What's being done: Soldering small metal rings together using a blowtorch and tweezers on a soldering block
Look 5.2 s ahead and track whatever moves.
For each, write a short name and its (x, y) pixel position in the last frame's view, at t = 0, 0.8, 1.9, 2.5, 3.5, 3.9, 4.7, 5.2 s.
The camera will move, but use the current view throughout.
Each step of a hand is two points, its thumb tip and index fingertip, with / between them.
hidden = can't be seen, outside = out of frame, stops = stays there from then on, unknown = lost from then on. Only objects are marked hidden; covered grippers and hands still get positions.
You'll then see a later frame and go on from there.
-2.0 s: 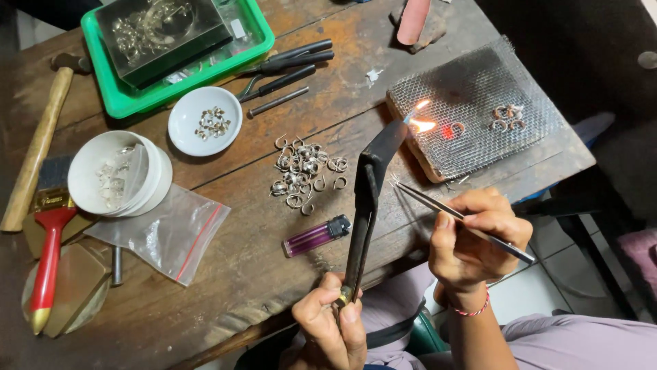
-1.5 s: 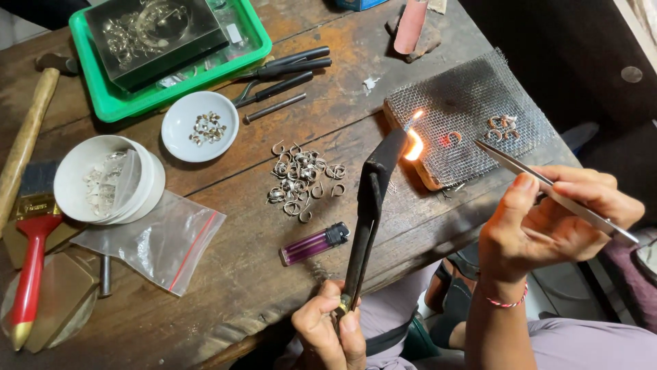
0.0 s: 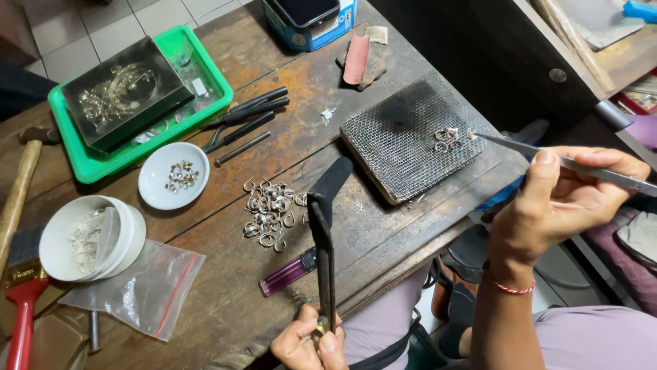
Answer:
black blowtorch: (322, 238) (352, 237) (362, 233) (346, 230) (344, 240) (347, 239) (353, 244) (347, 239)
steel tweezers: (570, 164) (503, 213) (367, 234) (480, 158) (498, 174) (495, 174) (494, 176) (491, 181)
small silver ring: (308, 217) (308, 217) (306, 225) hidden (410, 155) stops
left hand: (327, 334)/(306, 323) (330, 336)/(318, 321) (335, 337)/(322, 315) (340, 330)/(326, 315) (347, 341)/(332, 329) stops
right hand: (554, 151)/(580, 160) (503, 210)/(529, 220) (363, 237)/(373, 229) (466, 162)/(477, 161) (485, 174)/(516, 175) (477, 171)/(509, 176) (477, 174)/(508, 178) (472, 178)/(504, 183)

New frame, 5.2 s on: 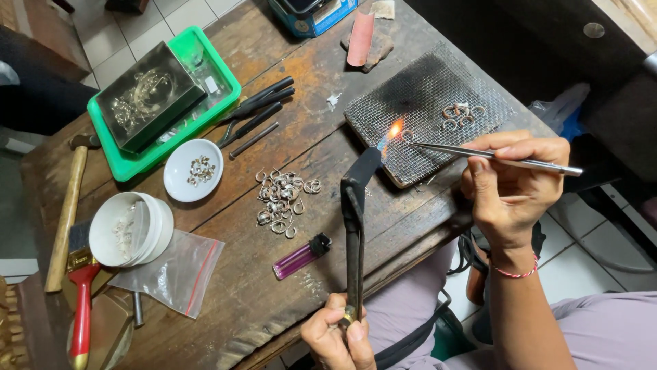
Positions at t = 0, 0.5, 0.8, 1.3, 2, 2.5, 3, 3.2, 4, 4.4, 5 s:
black blowtorch: (353, 224) (350, 222) (363, 224) (355, 227) (350, 228) (358, 232) (353, 233) (362, 232) stops
steel tweezers: (498, 157) (530, 154) (533, 153) (537, 157) (493, 177) (489, 176) (491, 175) stops
right hand: (477, 155)/(512, 158) (519, 148)/(548, 155) (524, 148)/(551, 155) (522, 151)/(554, 159) (473, 169)/(506, 175) stops

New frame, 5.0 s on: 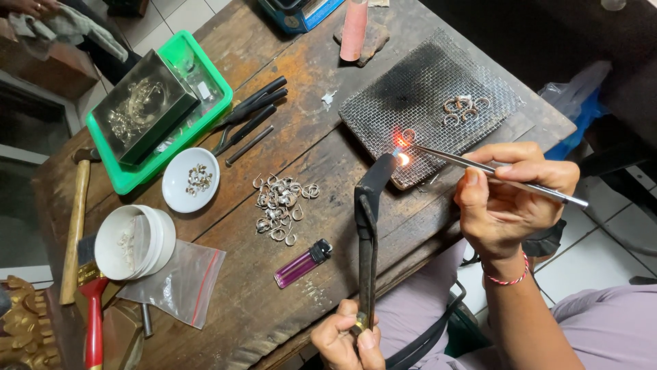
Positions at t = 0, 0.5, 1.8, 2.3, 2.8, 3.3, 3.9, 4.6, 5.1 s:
black blowtorch: (366, 232) (345, 231) (358, 229) (356, 230) (357, 228) (359, 229) (364, 226) (314, 253) (334, 224)
steel tweezers: (500, 174) (501, 173) (502, 171) (502, 172) (501, 170) (501, 171) (501, 170) (534, 174) (451, 220)
left hand: (364, 332)/(349, 318) (359, 330)/(339, 319) (363, 328)/(345, 316) (363, 327)/(345, 316) (363, 327)/(346, 317) (364, 328)/(346, 318) (365, 326)/(349, 314) (333, 332)/(348, 323) (337, 328)/(327, 314)
right hand: (478, 166)/(509, 175) (478, 163)/(508, 174) (478, 164)/(513, 173) (479, 163)/(512, 172) (478, 164)/(512, 172) (478, 163)/(510, 173) (480, 163)/(512, 170) (518, 164)/(555, 179) (426, 215)/(456, 219)

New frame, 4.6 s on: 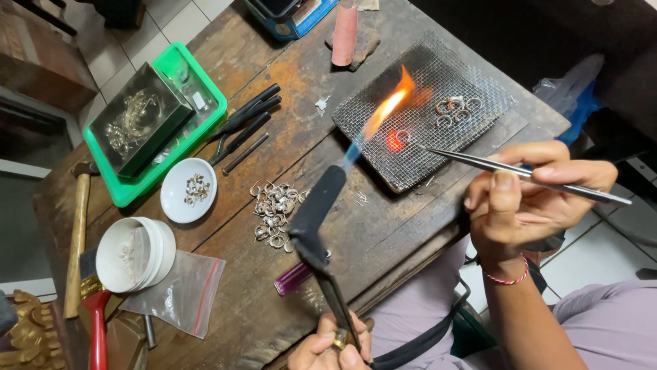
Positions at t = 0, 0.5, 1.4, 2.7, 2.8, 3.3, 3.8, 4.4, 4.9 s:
black blowtorch: (313, 259) (331, 230) (335, 231) (336, 233) (336, 235) (333, 235) (333, 237) (325, 228) (354, 226)
steel tweezers: (527, 175) (447, 224) (419, 230) (515, 169) (558, 159) (564, 135) (585, 143) (472, 204) (475, 214)
small silver ring: (402, 137) (402, 137) (402, 137) (427, 128) (438, 123) stops
left hand: (335, 337)/(349, 328) (337, 334)/(327, 320) (339, 335)/(327, 323) (340, 331)/(324, 320) (342, 330)/(324, 320) (345, 328)/(322, 319) (344, 329)/(322, 320) (350, 322)/(355, 312) (360, 330)/(342, 316)
right hand: (510, 165)/(547, 180) (421, 219)/(451, 222) (398, 229)/(416, 228) (490, 150)/(519, 164) (532, 136)/(565, 156) (543, 122)/(572, 128) (561, 125)/(584, 134) (466, 205)/(492, 211) (464, 211)/(494, 222)

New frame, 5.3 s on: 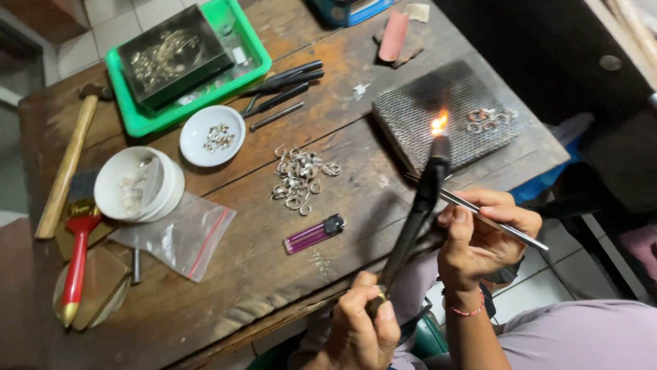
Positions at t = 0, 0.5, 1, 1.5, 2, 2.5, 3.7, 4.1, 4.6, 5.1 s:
black blowtorch: (419, 214) (438, 228) (423, 228) (423, 228) (412, 225) (382, 207) (378, 204) (375, 202) (374, 210) (385, 213)
steel tweezers: (483, 214) (394, 197) (379, 188) (373, 192) (395, 207) (520, 145) (507, 151) (517, 154) (508, 150) (490, 189)
small silver ring: (334, 169) (334, 169) (334, 169) (327, 174) (341, 171) (434, 128) (440, 119) stops
small silver ring: hidden hidden (312, 172) (312, 172) (368, 152) (431, 128) (435, 121) (436, 118) (437, 121) hidden
left hand: (380, 306)/(372, 288) (384, 323)/(377, 307) (365, 322)/(361, 307) (367, 323)/(363, 307) (357, 315)/(357, 305) (360, 304)/(352, 292) (360, 296)/(348, 284) (359, 297)/(348, 284) (357, 301)/(347, 289) (363, 307)/(352, 293)
right hand: (465, 208)/(489, 217) (382, 197)/(396, 195) (368, 191)/(382, 186) (364, 193)/(377, 189) (389, 211)/(400, 210) (504, 153)/(517, 146) (489, 145)/(507, 146) (495, 150)/(527, 150) (489, 145)/(506, 143) (468, 184)/(496, 180)

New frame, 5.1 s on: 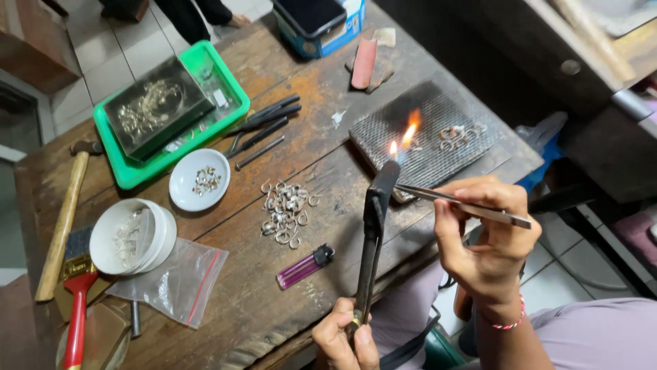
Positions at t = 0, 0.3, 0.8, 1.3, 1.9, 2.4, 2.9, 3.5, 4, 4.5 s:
black blowtorch: (373, 234) (360, 220) (373, 223) (368, 225) (373, 227) (384, 232) (373, 225) (373, 233) stops
steel tweezers: (464, 206) (519, 182) (518, 165) (493, 165) (486, 167) (496, 176) stops
right hand: (443, 202)/(468, 197) (501, 176)/(529, 180) (502, 158)/(533, 162) (476, 161)/(505, 162) (464, 163)/(498, 165) (478, 169)/(510, 175) (477, 172)/(508, 181) (475, 170)/(503, 177) stops

